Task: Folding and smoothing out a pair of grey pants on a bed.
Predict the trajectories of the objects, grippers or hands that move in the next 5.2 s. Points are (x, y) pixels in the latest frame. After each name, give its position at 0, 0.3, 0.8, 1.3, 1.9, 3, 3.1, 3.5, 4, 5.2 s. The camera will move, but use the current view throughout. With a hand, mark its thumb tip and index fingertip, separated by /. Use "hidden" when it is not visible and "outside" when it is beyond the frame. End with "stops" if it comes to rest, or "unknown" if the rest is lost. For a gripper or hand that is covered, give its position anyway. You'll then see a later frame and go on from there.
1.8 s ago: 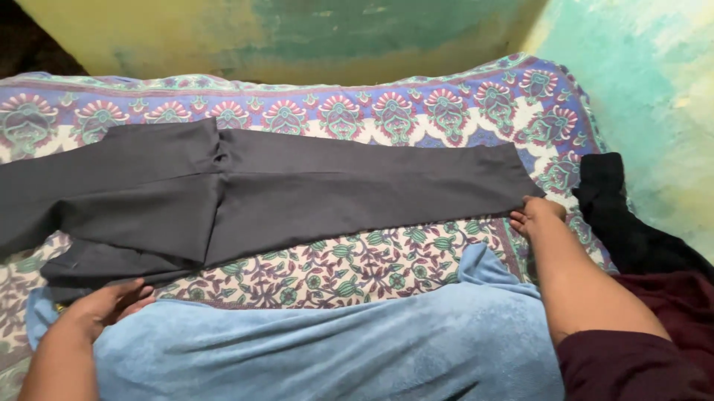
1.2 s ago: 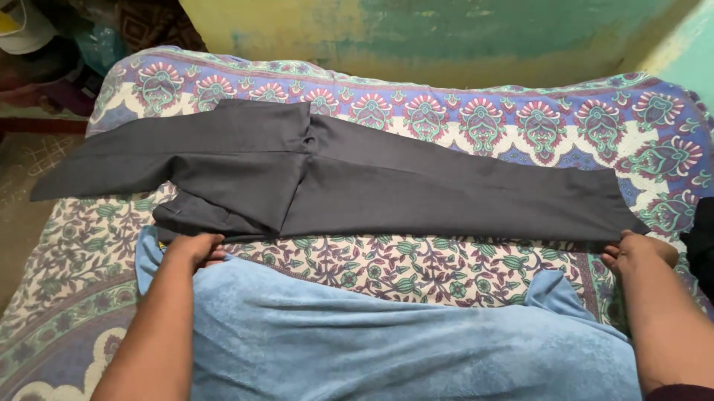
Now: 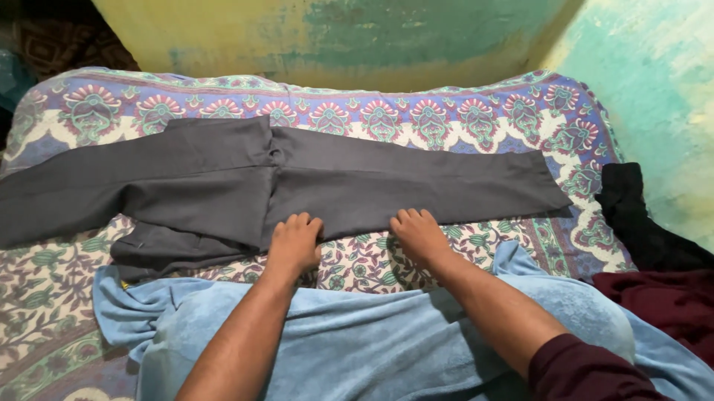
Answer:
left hand: (317, 249)/(315, 231) (317, 242)/(311, 234) (313, 251)/(311, 233) (318, 224)/(317, 229) (331, 241)/(329, 233) (208, 259)/(210, 265) (216, 258)/(220, 265) (198, 242)/(206, 247) (227, 239)/(226, 243) (283, 245)/(272, 212)
right hand: (402, 236)/(399, 227) (398, 234)/(397, 229) (398, 228)/(400, 228) (396, 228)/(396, 223) (392, 230)/(392, 228) (379, 242)/(382, 231) (379, 243)/(383, 231) (382, 243)/(383, 230) (380, 248)/(382, 233) (377, 252)/(381, 233)

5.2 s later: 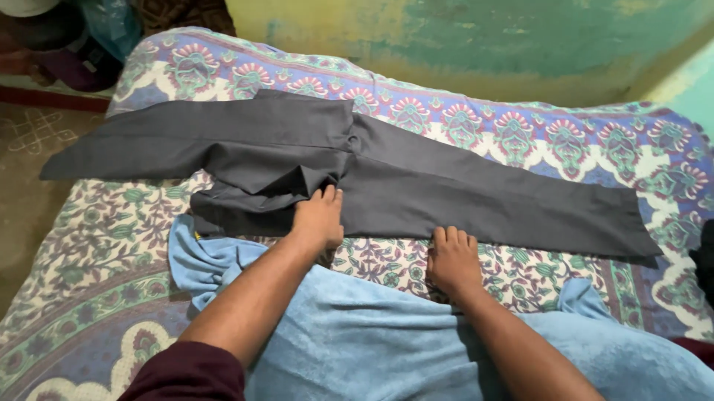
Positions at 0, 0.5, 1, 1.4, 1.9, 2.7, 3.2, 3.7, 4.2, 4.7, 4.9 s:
grey pants: (374, 178) (376, 181) (373, 176) (369, 172) (381, 175) (391, 175) (390, 175) (373, 169) (373, 166) (381, 165) (387, 164)
left hand: (340, 229)/(336, 194) (345, 235)/(338, 194) (344, 234)/(338, 194) (350, 241)/(359, 215) (350, 236)/(349, 226) (347, 239)/(344, 231) (350, 230)/(358, 218) (344, 229)/(357, 196) (344, 243)/(347, 199) (348, 242)/(355, 196) (363, 225)/(366, 186)
right hand: (431, 258)/(439, 240) (404, 248)/(420, 226) (424, 245)/(446, 224) (525, 224)/(531, 218) (633, 240)/(623, 243) (653, 261)/(651, 247) (629, 218)/(625, 207) (561, 209)/(569, 196) (627, 206)/(625, 210) (630, 207)/(629, 209) (630, 202)/(633, 202)

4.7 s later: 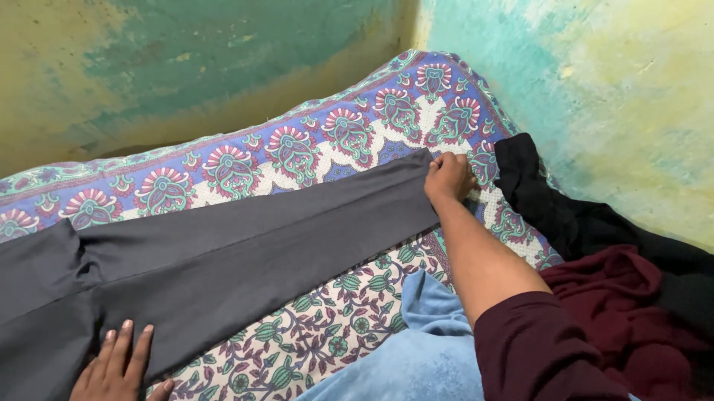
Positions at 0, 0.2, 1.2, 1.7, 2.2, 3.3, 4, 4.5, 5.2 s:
left hand: (172, 384)/(146, 330) (168, 363)/(146, 316) (151, 244)/(132, 220) (118, 232)/(111, 227) (228, 261)/(201, 230) (231, 268)/(200, 236) (231, 267)/(201, 235) (230, 267)/(200, 234) (225, 265)/(214, 239)
right hand: (436, 165)/(436, 169) (431, 164)/(434, 161) (411, 153)/(412, 147) (413, 150)/(415, 147) (319, 175)/(326, 149) (386, 193)/(394, 161) (428, 170)/(435, 166) (424, 162)/(428, 159) (369, 190)/(378, 162)

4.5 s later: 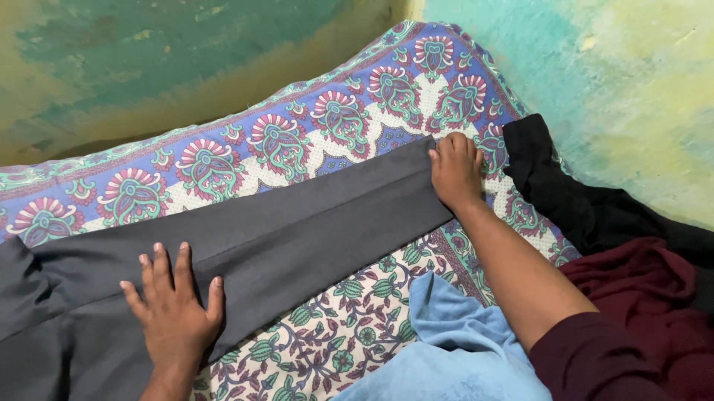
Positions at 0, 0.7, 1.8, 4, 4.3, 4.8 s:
grey pants: (104, 322) (101, 317) (125, 320) (118, 326) (124, 323) (142, 318)
left hand: (217, 284)/(179, 249) (211, 283)/(196, 253) (105, 250)/(83, 227) (79, 260)/(79, 236) (133, 268)/(80, 247) (178, 282)/(158, 249)
right hand: (434, 154)/(439, 150) (373, 189)/(382, 155) (401, 192)/(415, 158) (418, 188)/(419, 159) (411, 189)/(415, 161) (407, 194)/(413, 167)

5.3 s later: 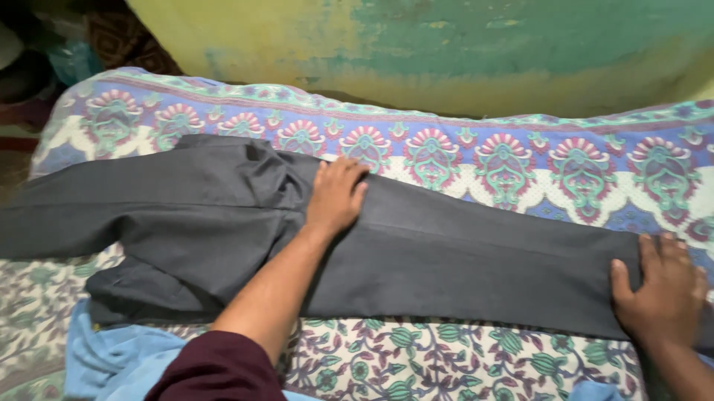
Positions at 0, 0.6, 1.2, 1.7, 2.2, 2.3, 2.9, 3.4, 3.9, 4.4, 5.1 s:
grey pants: (324, 243) (305, 238) (327, 224) (327, 221) (320, 223) (319, 226) (314, 244) (303, 238) (296, 239) (308, 237) (331, 247)
left hand: (363, 187)/(366, 169) (344, 158)/(341, 153) (418, 248)/(417, 201) (417, 246)/(417, 201) (412, 247)/(412, 201) (413, 249)/(413, 206) (296, 338)/(307, 306) (275, 306)/(278, 297) (275, 319)/(278, 312) (281, 317)/(285, 292) (275, 301)/(271, 276)
right hand: (619, 267)/(652, 238) (672, 244)/(682, 240) (498, 270)/(508, 224) (607, 255)/(641, 222) (624, 262)/(669, 229) (620, 262)/(663, 230) outside/(408, 396) unknown

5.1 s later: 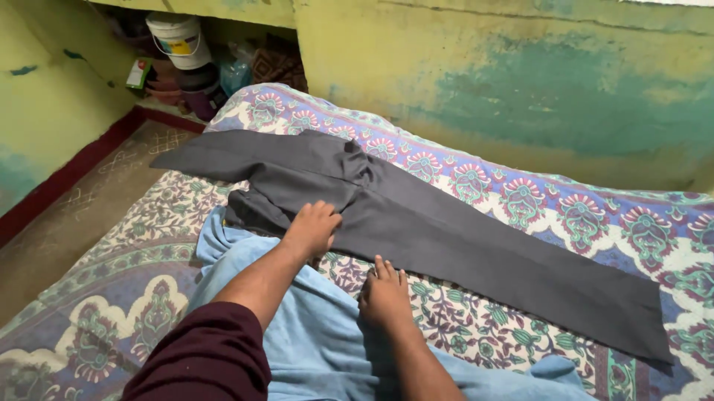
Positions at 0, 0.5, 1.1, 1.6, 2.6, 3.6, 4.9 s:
grey pants: (379, 212) (378, 211) (368, 205) (370, 208) (369, 204) stops
left hand: (331, 238)/(333, 221) (323, 200)/(325, 198) (347, 227)/(343, 210) (350, 228)/(362, 207) (357, 265)/(361, 254) (343, 249)/(351, 241) (367, 284)/(388, 255)
right hand: (365, 295)/(371, 278) (353, 285)/(360, 262) (348, 282)/(353, 255) (350, 277)/(358, 256) (458, 284)/(465, 284) (460, 302)/(466, 294) (418, 272)/(453, 272)

